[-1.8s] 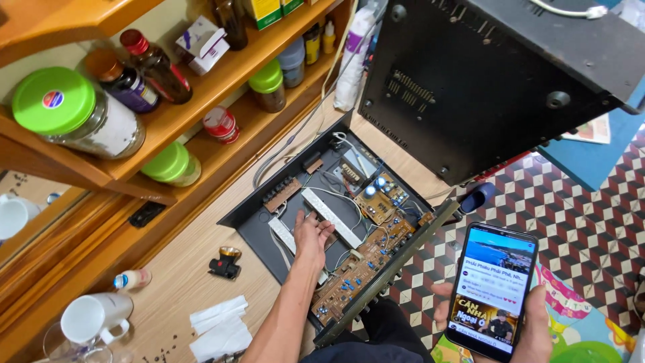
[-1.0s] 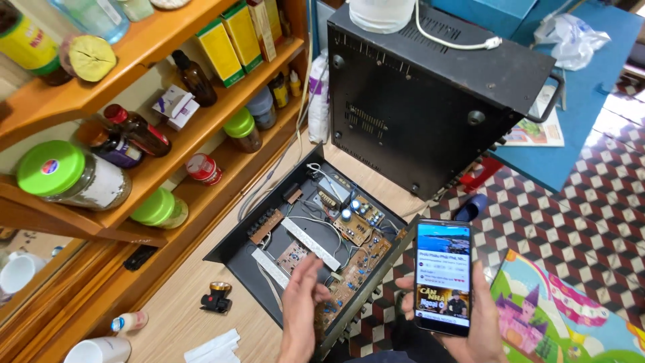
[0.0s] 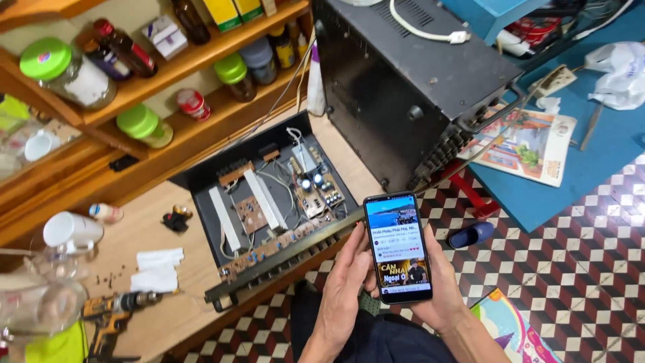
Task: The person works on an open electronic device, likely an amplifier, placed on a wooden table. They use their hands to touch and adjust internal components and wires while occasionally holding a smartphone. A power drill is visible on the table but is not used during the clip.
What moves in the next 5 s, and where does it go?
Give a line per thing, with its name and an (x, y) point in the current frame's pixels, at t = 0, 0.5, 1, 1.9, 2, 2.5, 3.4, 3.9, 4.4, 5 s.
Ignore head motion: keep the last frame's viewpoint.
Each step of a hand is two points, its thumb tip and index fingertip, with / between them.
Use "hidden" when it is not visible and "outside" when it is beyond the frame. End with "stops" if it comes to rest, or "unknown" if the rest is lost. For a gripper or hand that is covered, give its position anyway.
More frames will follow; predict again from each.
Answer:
black smartphone: (398, 248) (384, 255) (398, 255) (389, 257) stops
left hand: (364, 254)/(356, 226) (354, 251)/(348, 223) (372, 265)/(365, 232) (359, 275)/(359, 245) (357, 276)/(357, 246) (368, 284)/(366, 256) (360, 269)/(372, 276) (365, 273)/(375, 273) (363, 273)/(374, 273) (366, 276)/(367, 261)
right hand: (424, 227)/(371, 232) (408, 232)/(357, 244) (424, 237)/(382, 237) (415, 240)/(374, 242) (415, 241)/(371, 243) (417, 246)/(376, 246) (410, 243)/(367, 250) (411, 244)/(371, 249) (412, 244)/(370, 251) (414, 243)/(374, 247)

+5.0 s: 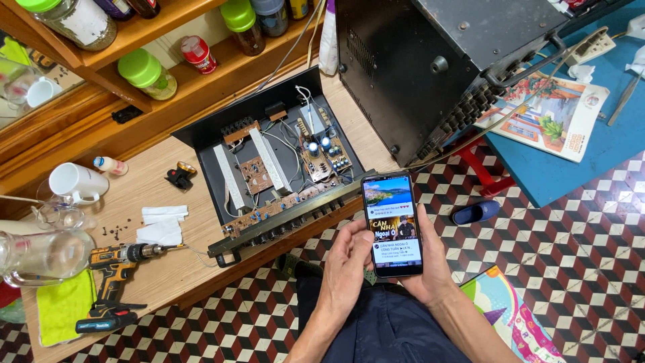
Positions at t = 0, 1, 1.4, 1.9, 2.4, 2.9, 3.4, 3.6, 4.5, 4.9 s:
black smartphone: (392, 224) (394, 223) (397, 223) (405, 225) (406, 223) (397, 225) (393, 223) (392, 223) (397, 218) (396, 216)
left hand: (368, 235)/(370, 223) (371, 251)/(365, 219) (372, 250)/(368, 218) (379, 249)/(375, 219) (383, 242)/(374, 215) (397, 231)/(384, 217) (378, 243)/(357, 209) (376, 242)/(361, 207) (378, 237)/(364, 202) (372, 232)/(365, 201)
right hand: (420, 207)/(378, 210) (423, 208)/(383, 208) (427, 207)/(385, 205) (434, 210)/(392, 206) (437, 210)/(394, 205) (428, 212)/(388, 206) (424, 206)/(383, 208) (422, 205)/(382, 206) (427, 200)/(385, 201) (426, 198)/(387, 200)

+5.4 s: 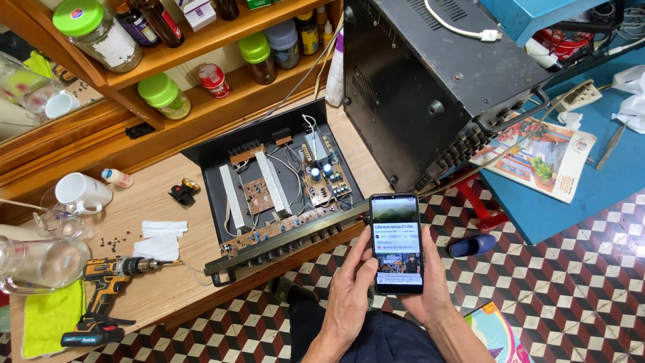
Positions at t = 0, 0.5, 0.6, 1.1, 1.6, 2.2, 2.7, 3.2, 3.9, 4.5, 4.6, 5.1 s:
left hand: (371, 258)/(367, 229) (372, 261)/(367, 231) (371, 261)/(367, 231) (368, 264)/(364, 234) (366, 267)/(362, 237) (364, 265)/(361, 236) (366, 262)/(363, 233) (364, 264)/(366, 237) (362, 271)/(361, 242) (364, 270)/(361, 242) (365, 270)/(362, 242) (367, 271)/(366, 244)

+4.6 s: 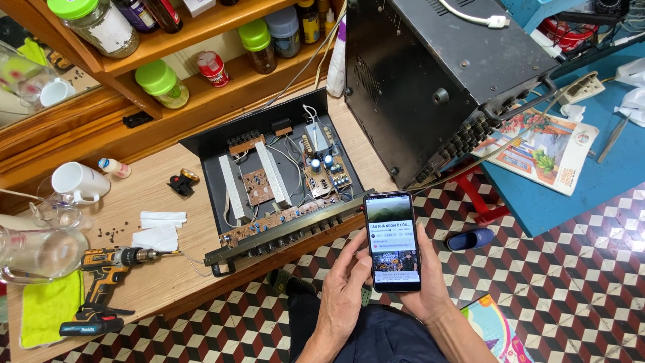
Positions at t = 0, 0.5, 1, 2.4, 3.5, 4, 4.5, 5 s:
black smartphone: (392, 241) (396, 240) (397, 237) (391, 243) (387, 249) (384, 246) (377, 251) (386, 257)
left hand: (366, 259)/(363, 232) (368, 260)/(367, 234) (370, 258)/(368, 230) (376, 259)/(375, 247) (364, 257)/(371, 259) (364, 256)/(368, 256) (358, 262)/(356, 252) (377, 254)/(366, 263)
right hand: (420, 226)/(381, 226) (423, 225)/(385, 224) (424, 223)/(387, 221) (418, 229)/(382, 228) (413, 233)/(377, 232) (410, 231)/(374, 230) (401, 234)/(368, 237) (411, 241)/(377, 244)

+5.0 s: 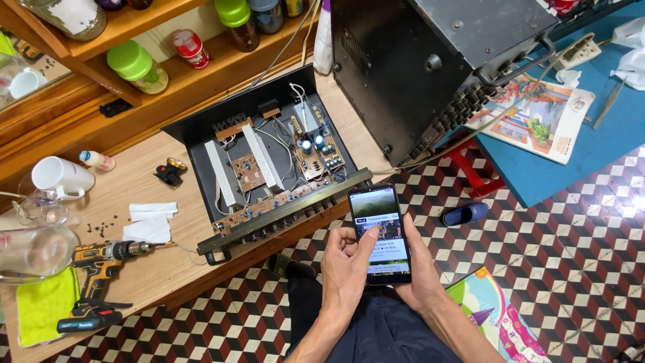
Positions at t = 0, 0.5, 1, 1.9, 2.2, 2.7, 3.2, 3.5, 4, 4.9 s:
left hand: (372, 232)/(361, 242) (372, 247)/(354, 212) (373, 250)/(355, 214) (372, 255)/(355, 216) (372, 256)/(354, 219) (370, 254)/(354, 218) stops
right hand: (407, 218)/(372, 223) (412, 211)/(372, 214) (414, 213)/(375, 215) (411, 217)/(374, 219) (411, 217)/(373, 219) (411, 216)/(373, 219) (409, 216)/(370, 218) (408, 216)/(369, 216) (409, 211)/(373, 212) (408, 209)/(371, 208)

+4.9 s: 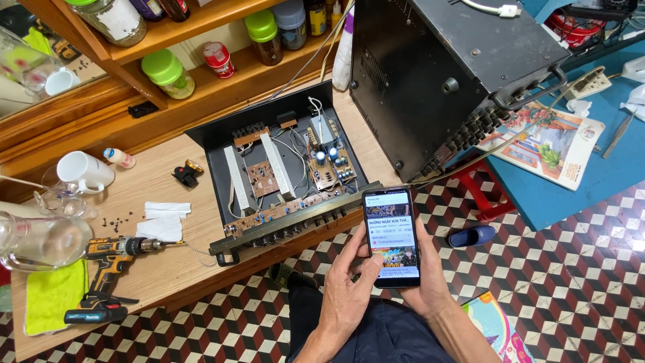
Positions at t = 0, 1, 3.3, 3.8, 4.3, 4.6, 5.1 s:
black smartphone: (391, 237) (593, 180) hidden hidden hidden hidden hidden
left hand: (379, 260)/(361, 225) (346, 242)/(340, 237) (227, 222)/(229, 212) (251, 176)/(232, 153) (251, 178)/(235, 153) (252, 179)/(227, 149) (274, 179)/(277, 148)
right hand: (418, 222)/(381, 220) outside/(591, 142) unknown

